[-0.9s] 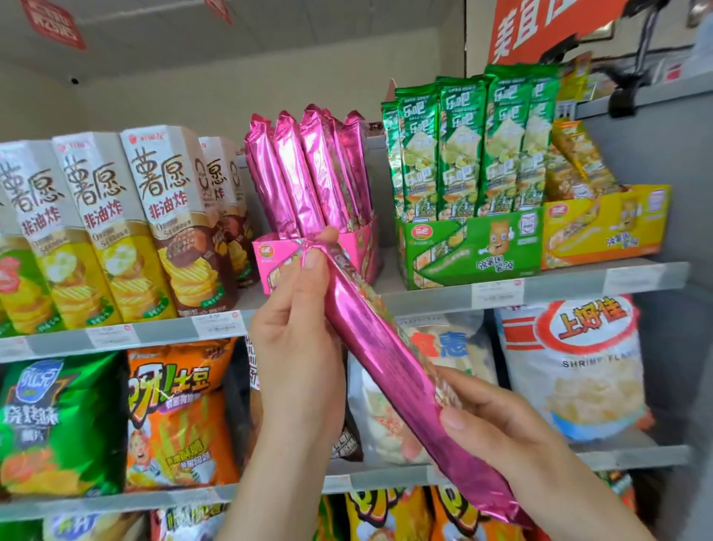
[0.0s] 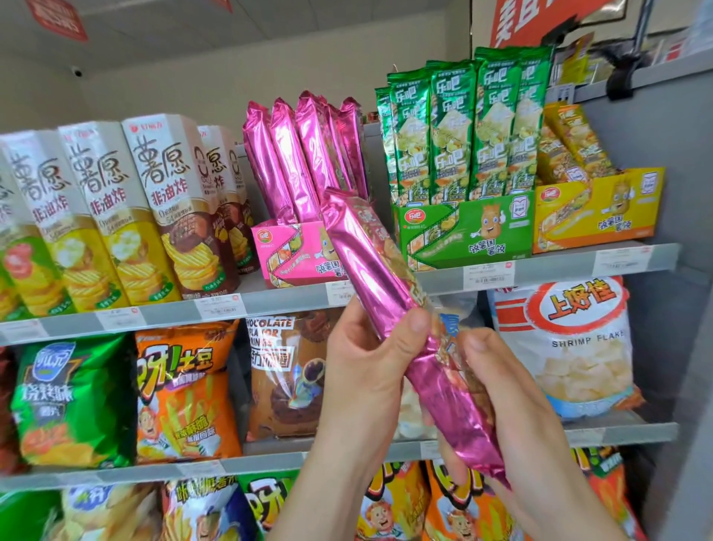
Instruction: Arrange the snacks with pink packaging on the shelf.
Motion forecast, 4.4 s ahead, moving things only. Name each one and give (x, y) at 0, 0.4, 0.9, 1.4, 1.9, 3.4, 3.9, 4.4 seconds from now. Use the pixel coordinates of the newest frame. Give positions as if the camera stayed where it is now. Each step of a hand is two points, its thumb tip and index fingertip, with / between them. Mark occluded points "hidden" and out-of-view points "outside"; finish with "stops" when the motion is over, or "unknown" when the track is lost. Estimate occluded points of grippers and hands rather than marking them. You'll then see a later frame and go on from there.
long pink foil snack packet: (410, 329) (378, 308) (387, 288) (367, 272) (375, 275) (238, 205) (117, 76) (178, 119)
left hand: (444, 322)/(426, 301) (395, 289)/(380, 266) (407, 302)/(422, 296) (387, 305)/(394, 279) (394, 299)/(400, 280) (228, 196)/(166, 125) (144, 77)/outside (210, 117)/(123, 31)
right hand: (448, 362)/(461, 399) (421, 371)/(395, 361) (422, 370)/(433, 302) (457, 377)/(427, 321) (424, 382)/(436, 343) (297, 298)/(313, 251) (292, 222)/(311, 188) (317, 229)/(333, 212)

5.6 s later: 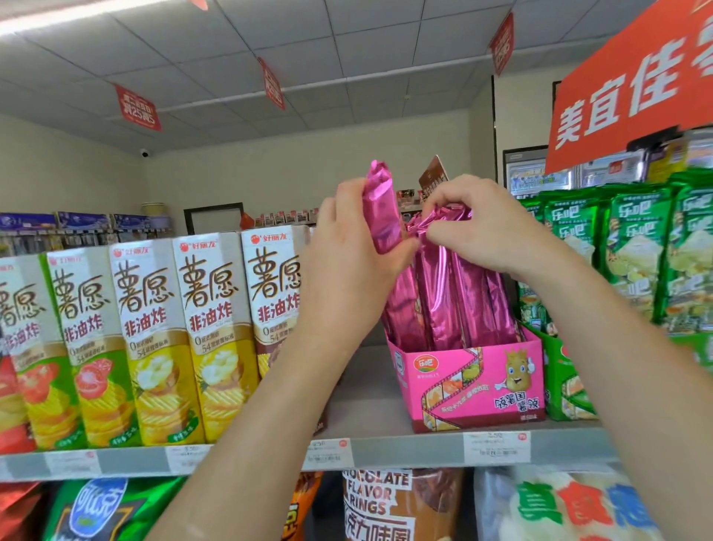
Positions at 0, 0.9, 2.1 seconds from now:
long pink foil snack packet: (392, 251) (363, 286) hidden
pink display box of snack packets: (468, 382) (430, 383) (463, 378)
left hand: (421, 239)/(376, 184) (393, 358)/(395, 336) (392, 378)/(402, 338)
right hand: (422, 229)/(417, 227) (467, 366)/(443, 355) (524, 378)/(494, 355)

